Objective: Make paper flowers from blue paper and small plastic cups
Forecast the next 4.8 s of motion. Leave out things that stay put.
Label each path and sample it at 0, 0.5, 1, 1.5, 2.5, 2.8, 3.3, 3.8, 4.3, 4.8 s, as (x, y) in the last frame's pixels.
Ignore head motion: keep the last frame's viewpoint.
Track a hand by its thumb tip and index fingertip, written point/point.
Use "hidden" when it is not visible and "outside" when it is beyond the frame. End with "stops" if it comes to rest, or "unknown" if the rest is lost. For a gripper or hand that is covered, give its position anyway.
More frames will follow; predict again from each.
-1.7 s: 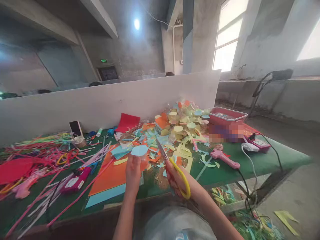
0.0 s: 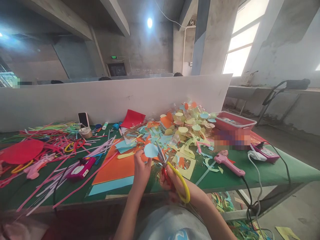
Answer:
yellow and red handled scissors: (170, 173) (168, 172) (170, 175) (171, 174) (169, 172) (172, 170) (169, 175) (170, 173) (171, 170) (183, 158)
small plastic cup with blue paper circle: (151, 151) (150, 151) (143, 150) (148, 150) (146, 149) (145, 148) (148, 150) (151, 149) (149, 149) (147, 148)
left hand: (150, 156)/(143, 152) (151, 156)/(143, 152) (147, 155)/(136, 153) (149, 157)/(142, 154) (148, 156)/(140, 151) (147, 155)/(137, 149) (149, 156)/(140, 150) (152, 157)/(144, 150) (150, 156)/(141, 150) (152, 153)/(141, 148)
right hand: (165, 166)/(164, 182) (165, 165)/(165, 185) (166, 167)/(161, 187) (166, 167)/(162, 186) (167, 161)/(165, 187) (170, 161)/(165, 181) (166, 168)/(162, 190) unknown

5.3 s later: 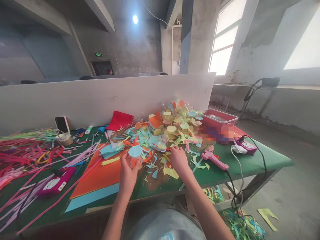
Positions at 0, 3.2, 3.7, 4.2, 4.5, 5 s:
yellow and red handled scissors: (167, 151) (171, 158) stops
small plastic cup with blue paper circle: (135, 153) (167, 100) hidden hidden hidden hidden
square sheet of blue paper: hidden hidden hidden (115, 148) (110, 151) (109, 146)
left hand: (140, 158)/(131, 153) (169, 101)/(167, 100) (147, 102)/(148, 105) (117, 149)/(118, 146) (106, 152)/(109, 153) (102, 139)/(104, 139)

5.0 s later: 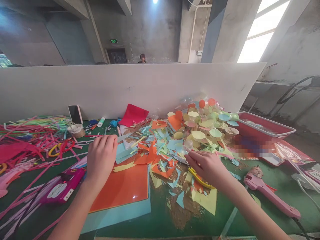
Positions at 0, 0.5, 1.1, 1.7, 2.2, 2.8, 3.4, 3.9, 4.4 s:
square sheet of blue paper: (123, 151) (164, 137) (184, 142) (184, 141) (179, 147) (181, 150) (174, 138) (172, 135) (172, 135)
left hand: (116, 142)/(118, 140) (154, 134)/(153, 133) (181, 134)/(181, 135) (183, 136)/(182, 139) (184, 134)/(181, 139) (184, 133)/(183, 138) (174, 122)/(174, 125) (171, 120)/(169, 122) (171, 119)/(170, 123)
right hand: (187, 157)/(193, 167) (177, 153)/(176, 144) (183, 138)/(184, 147) (186, 136)/(190, 146) (181, 141)/(184, 152) (182, 141)/(187, 151) (183, 139)/(187, 150) (184, 139)/(187, 152) (183, 141)/(188, 153)

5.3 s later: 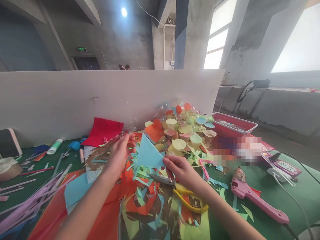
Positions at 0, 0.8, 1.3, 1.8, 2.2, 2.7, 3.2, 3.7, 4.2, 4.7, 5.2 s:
square sheet of blue paper: (149, 154) (152, 159) (154, 158) (159, 157) (158, 160) (163, 152) (163, 154) (165, 161) (167, 161) (164, 155) (165, 153)
left hand: (132, 134)/(134, 138) (153, 145)/(152, 152) (156, 147)/(154, 158) (160, 152)/(158, 162) (158, 151)/(155, 161) (163, 151)/(159, 166) (163, 159)/(160, 167) (164, 164)/(160, 171) (166, 167)/(160, 175) (163, 163)/(156, 173) (164, 158)/(157, 167)
right hand: (163, 159)/(170, 175) (165, 164)/(156, 162) (163, 160)/(166, 168) (167, 156)/(167, 164) (164, 166)/(159, 163) (166, 155)/(168, 167) (166, 154)/(167, 154) (167, 152)/(172, 160) (169, 150)/(173, 160) (164, 155)/(167, 161) (168, 156)/(168, 166)

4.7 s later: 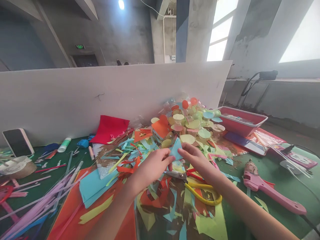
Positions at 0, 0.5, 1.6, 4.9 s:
yellow and red handled scissors: (193, 185) (193, 185) (193, 185) (187, 155)
left hand: (175, 157)/(169, 167) (176, 152)/(170, 161) (173, 152)/(166, 159) unknown
right hand: (177, 148)/(178, 155) (180, 149)/(180, 160) (177, 149)/(181, 165) (186, 173)/(192, 168)

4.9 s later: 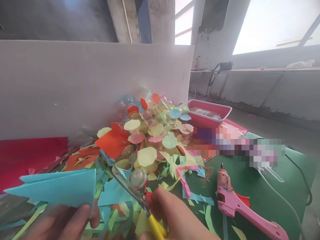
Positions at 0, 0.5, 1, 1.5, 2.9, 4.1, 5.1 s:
yellow and red handled scissors: (140, 200) (125, 230) outside outside outside (130, 231) (146, 200)
square sheet of blue paper: hidden hidden (70, 177) (81, 180) (93, 194) (73, 218) (111, 191)
right hand: outside/(150, 219) outside/(122, 229) outside outside outside (121, 224)/(146, 232) (139, 200)/(160, 202)

